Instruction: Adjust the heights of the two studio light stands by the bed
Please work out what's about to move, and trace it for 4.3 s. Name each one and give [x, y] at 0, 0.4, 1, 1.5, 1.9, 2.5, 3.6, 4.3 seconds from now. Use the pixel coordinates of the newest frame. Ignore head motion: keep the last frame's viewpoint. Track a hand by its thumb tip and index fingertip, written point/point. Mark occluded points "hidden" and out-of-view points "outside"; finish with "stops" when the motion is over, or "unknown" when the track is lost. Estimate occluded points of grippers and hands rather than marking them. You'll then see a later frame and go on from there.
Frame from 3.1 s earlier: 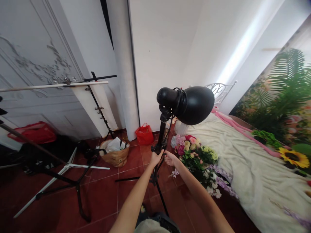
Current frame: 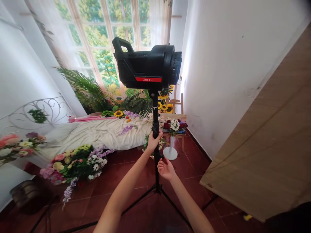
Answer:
light stand with black ZHEYU studio light: [155, 127] [154, 127] [153, 126] [151, 121] [153, 124] [154, 139] [155, 141] [156, 142]
left hand: [162, 134]/[161, 134] [163, 130]/[160, 135] [163, 130]/[161, 133] [162, 126]/[160, 128] [162, 129]/[161, 132] [163, 142]/[162, 144] [163, 144]/[162, 148] [162, 146]/[161, 150]

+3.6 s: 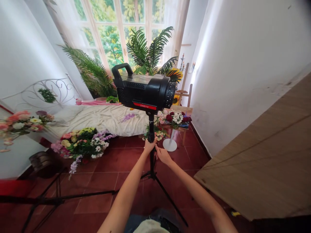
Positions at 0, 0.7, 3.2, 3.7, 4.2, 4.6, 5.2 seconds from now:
light stand with black dome lamp: [17, 200] [17, 200] [17, 200] outside outside outside outside
left hand: [158, 138]/[156, 141] [157, 139]/[156, 142] outside outside outside outside outside
right hand: [156, 147]/[155, 155] [157, 150]/[158, 152] outside outside outside outside unknown

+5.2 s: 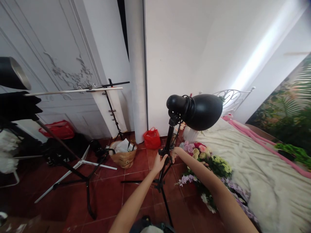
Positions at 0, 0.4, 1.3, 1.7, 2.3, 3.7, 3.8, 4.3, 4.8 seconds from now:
light stand with black dome lamp: [168, 144] [168, 143] [168, 145] [168, 144] [169, 143] [169, 138] [171, 130] [173, 119] [173, 121]

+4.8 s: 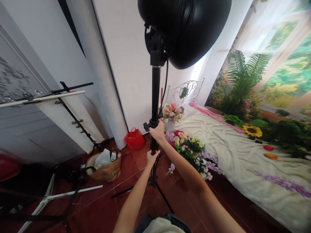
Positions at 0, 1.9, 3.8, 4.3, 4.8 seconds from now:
light stand with black dome lamp: [155, 120] [154, 126] [155, 127] stops
left hand: [159, 152]/[157, 154] [158, 152]/[158, 154] [161, 153]/[159, 153] [169, 224]/[167, 225] outside
right hand: [148, 125]/[149, 125] [159, 151]/[159, 154] [182, 183]/[183, 189] unknown

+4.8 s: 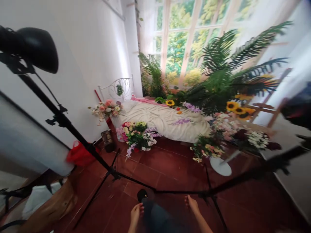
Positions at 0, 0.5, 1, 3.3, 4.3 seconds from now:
light stand with black ZHEYU studio light: [277, 162] [277, 162] [277, 162] [279, 151] [304, 129]
left hand: [142, 203]/[142, 205] [187, 205]/[186, 208] [278, 182]/[267, 174] [293, 168]/[285, 164] [303, 166]/[292, 166]

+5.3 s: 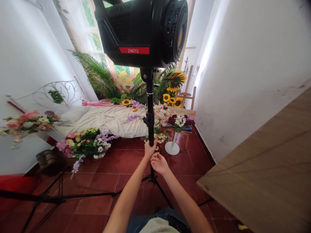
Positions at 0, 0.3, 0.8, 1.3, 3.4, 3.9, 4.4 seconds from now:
light stand with black ZHEYU studio light: [150, 118] [150, 118] [150, 119] [151, 119] [116, 199] [116, 199] hidden
left hand: [157, 141]/[155, 145] [157, 141]/[155, 145] [157, 141]/[155, 146] [157, 141]/[155, 146] outside outside outside

